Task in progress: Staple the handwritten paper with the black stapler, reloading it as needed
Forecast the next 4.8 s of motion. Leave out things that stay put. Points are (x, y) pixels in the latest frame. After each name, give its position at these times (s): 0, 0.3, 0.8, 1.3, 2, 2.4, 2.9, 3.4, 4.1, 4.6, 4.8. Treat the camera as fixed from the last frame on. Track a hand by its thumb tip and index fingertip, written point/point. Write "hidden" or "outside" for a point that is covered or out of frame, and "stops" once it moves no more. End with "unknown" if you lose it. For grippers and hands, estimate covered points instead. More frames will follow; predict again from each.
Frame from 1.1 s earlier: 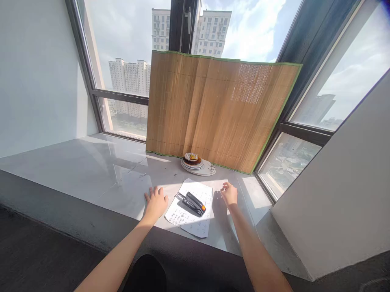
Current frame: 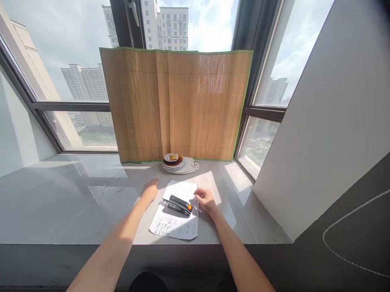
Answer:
black stapler: (179, 205) (179, 205) (179, 205) (180, 205) (184, 201) (179, 210) (187, 201) (214, 201) (208, 203) (207, 200) (206, 190)
handwritten paper: (176, 213) (176, 213) (176, 213) (176, 213) (176, 213) (176, 213) (176, 213) (179, 207) (178, 206) (184, 208) (184, 210)
left hand: (154, 187)/(159, 180) (156, 193)/(160, 194) (164, 202)/(168, 197) (169, 205)/(170, 206) (167, 206)/(170, 205) (169, 214)/(172, 207) (174, 214)/(174, 212) (202, 220)/(202, 209) (204, 226)/(200, 211) (206, 235)/(211, 224) (205, 235)/(211, 224)
right hand: (196, 196)/(195, 197) (194, 194)/(193, 195) (186, 208)/(182, 202) (187, 208)/(183, 202) (190, 203)/(186, 195) (186, 209)/(184, 206) (188, 204)/(186, 198) (215, 204)/(212, 197) (210, 206)/(205, 198) (212, 204)/(205, 193) (211, 194)/(203, 184)

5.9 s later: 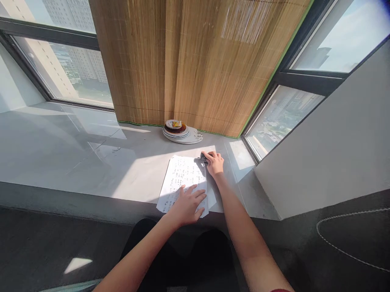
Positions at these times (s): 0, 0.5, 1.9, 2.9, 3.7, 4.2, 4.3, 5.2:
black stapler: (205, 157) (205, 158) (206, 158) (193, 165) (201, 169) stops
handwritten paper: (184, 184) (185, 184) (184, 184) (181, 185) (197, 183) (197, 183) (197, 183) (166, 182)
left hand: (203, 209)/(209, 197) (204, 209)/(210, 198) (205, 209)/(209, 198) (198, 199)/(201, 195) (121, 170)/(124, 165) stops
right hand: (210, 161)/(202, 153) (210, 162)/(202, 153) (212, 163)/(202, 155) (194, 168)/(194, 157) (210, 155)/(206, 155) (207, 158)/(206, 157) (204, 156)/(205, 155) (171, 154)/(173, 149)

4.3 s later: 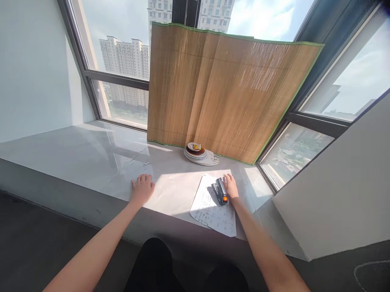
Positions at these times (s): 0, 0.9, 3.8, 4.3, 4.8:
handwritten paper: (214, 205) (185, 199) (201, 202) stops
left hand: (150, 183)/(152, 179) (148, 182)/(150, 178) (152, 183)/(151, 176) (150, 182)/(151, 176) (166, 187)/(173, 185)
right hand: (223, 178)/(223, 177) (191, 173)/(192, 168) unknown

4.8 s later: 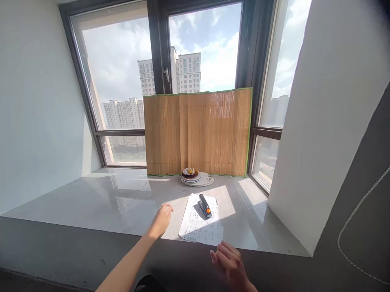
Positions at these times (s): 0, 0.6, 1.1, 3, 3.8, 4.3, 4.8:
left hand: (168, 212)/(174, 210) (191, 224)/(190, 219) (188, 216)/(175, 217) (191, 215)/(185, 214) (191, 219)/(185, 204) (190, 217)/(189, 208) (188, 211)/(185, 202)
right hand: (211, 248)/(213, 260) (206, 212)/(203, 202) (213, 202)/(218, 210) (212, 206)/(221, 212) (209, 212)/(210, 209) (206, 216)/(209, 212) (201, 208)/(200, 204)

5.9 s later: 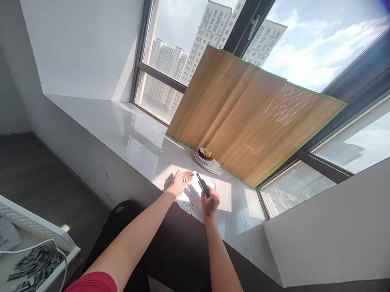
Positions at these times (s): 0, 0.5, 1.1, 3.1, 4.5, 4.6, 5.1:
black stapler: (204, 187) (208, 194) (206, 193) (204, 187) stops
right hand: (204, 191)/(203, 186) (195, 185)/(194, 185) (185, 182)/(184, 182) (202, 190)/(203, 190) (201, 191)/(203, 189) (201, 191)/(203, 189) (198, 192)/(201, 191)

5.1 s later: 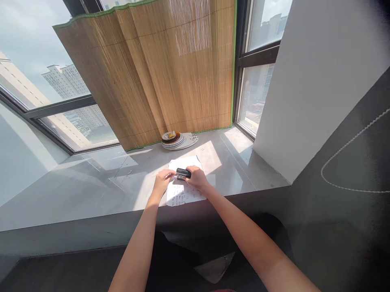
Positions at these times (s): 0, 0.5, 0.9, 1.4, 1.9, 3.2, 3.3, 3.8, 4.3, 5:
black stapler: (183, 174) (184, 174) (184, 173) (184, 174) (184, 173) (183, 175) (184, 175) (189, 175) (194, 164) (209, 159)
left hand: (173, 177)/(176, 175) (175, 176)/(176, 175) (173, 175)/(175, 174) (174, 177)/(176, 176) (167, 172)/(169, 172) (174, 176)/(177, 174) (175, 177)/(177, 175) (176, 179)/(175, 168) (174, 176)/(174, 175) (207, 168)/(206, 158)
right hand: (185, 178)/(186, 176) (184, 178)/(185, 176) (184, 177)/(185, 174) (184, 178)/(184, 174) (185, 178)/(185, 174) (185, 178)/(185, 175) (186, 178)/(185, 175) (188, 179)/(188, 176) (196, 167)/(195, 165) (209, 162)/(207, 157)

